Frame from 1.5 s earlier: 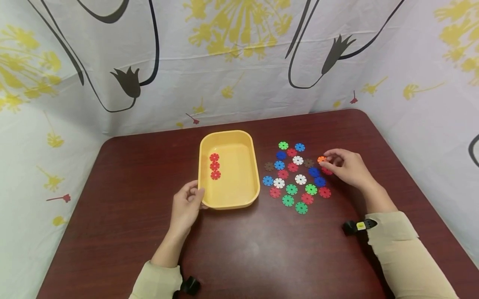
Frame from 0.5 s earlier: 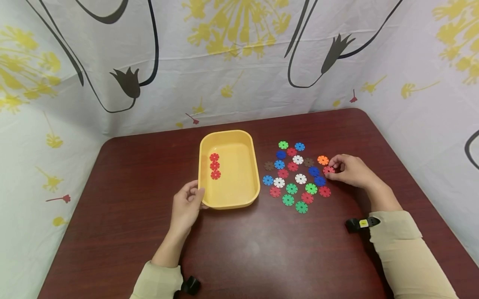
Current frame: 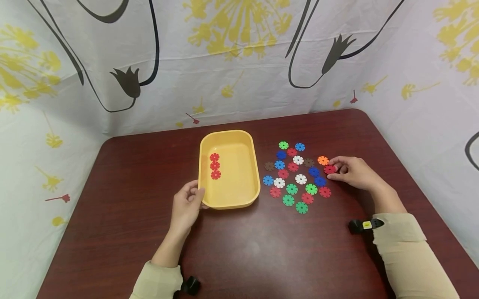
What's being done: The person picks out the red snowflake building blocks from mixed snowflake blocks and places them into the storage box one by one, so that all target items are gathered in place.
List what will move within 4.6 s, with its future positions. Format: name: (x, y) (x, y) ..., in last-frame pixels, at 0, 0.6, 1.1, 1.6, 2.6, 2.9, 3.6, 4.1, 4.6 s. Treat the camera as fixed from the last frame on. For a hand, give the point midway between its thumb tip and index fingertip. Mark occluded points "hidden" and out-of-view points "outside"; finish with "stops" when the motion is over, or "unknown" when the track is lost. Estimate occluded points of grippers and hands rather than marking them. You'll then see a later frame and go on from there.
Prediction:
red snowflake block: (330, 169) (325, 169) (327, 169) (326, 170) (328, 173) (330, 170) (326, 163) (312, 153) (295, 151)
right hand: (333, 172) (330, 171) (333, 171) (331, 172) (332, 174) (333, 171) (329, 165) (314, 156) (297, 153)

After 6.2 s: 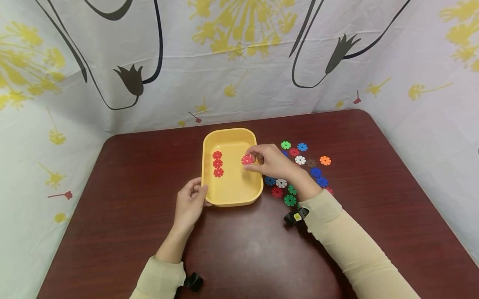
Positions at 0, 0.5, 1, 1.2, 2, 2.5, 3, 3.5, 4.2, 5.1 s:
red snowflake block: (249, 159) (236, 161) (226, 168) (224, 170) (220, 182) stops
right hand: (249, 163) (237, 166) (226, 173) (225, 175) (223, 183) (223, 181) (221, 177) (234, 163) (260, 159) (286, 161)

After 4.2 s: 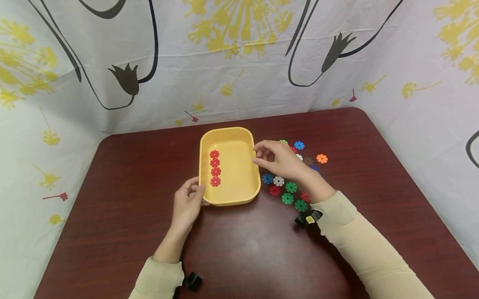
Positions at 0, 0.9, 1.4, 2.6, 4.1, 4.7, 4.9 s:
red snowflake block: (324, 191) (324, 191) (324, 191) (324, 191) (329, 188) (332, 184) (332, 183)
right hand: (258, 157) (283, 159) (295, 163) (317, 169) (332, 189) (335, 186) (334, 184)

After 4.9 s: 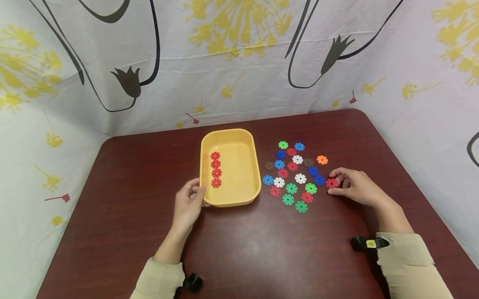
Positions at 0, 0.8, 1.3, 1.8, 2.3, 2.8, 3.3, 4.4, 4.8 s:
red snowflake block: (332, 184) (326, 169) (312, 160) (294, 156) (281, 156) (267, 157) (251, 163) (224, 172) (218, 178)
right hand: (334, 185) (329, 172) (313, 162) (295, 159) (281, 159) (267, 160) (252, 166) (226, 176) (219, 183)

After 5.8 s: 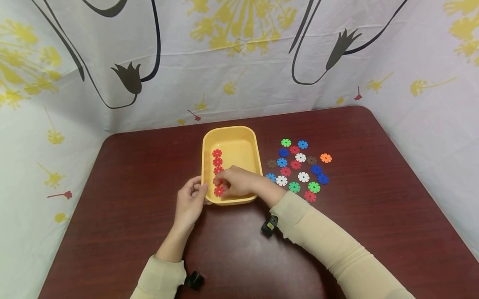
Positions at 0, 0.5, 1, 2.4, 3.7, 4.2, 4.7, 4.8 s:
right hand: (223, 193) (223, 182) (242, 162) (287, 140) (297, 148) stops

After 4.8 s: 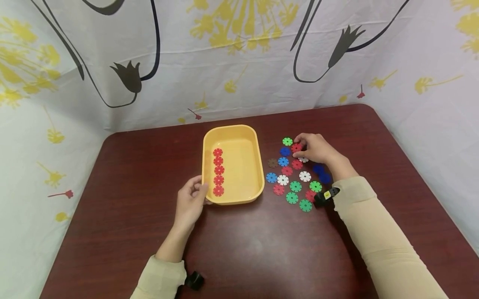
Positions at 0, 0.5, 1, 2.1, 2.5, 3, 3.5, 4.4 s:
red snowflake block: (296, 148) (295, 146) (284, 140) (256, 141) (247, 140) (239, 138) (230, 140) (230, 147)
right hand: (298, 149) (296, 147) (286, 142) (257, 143) (249, 141) (240, 140) (231, 144) (232, 145)

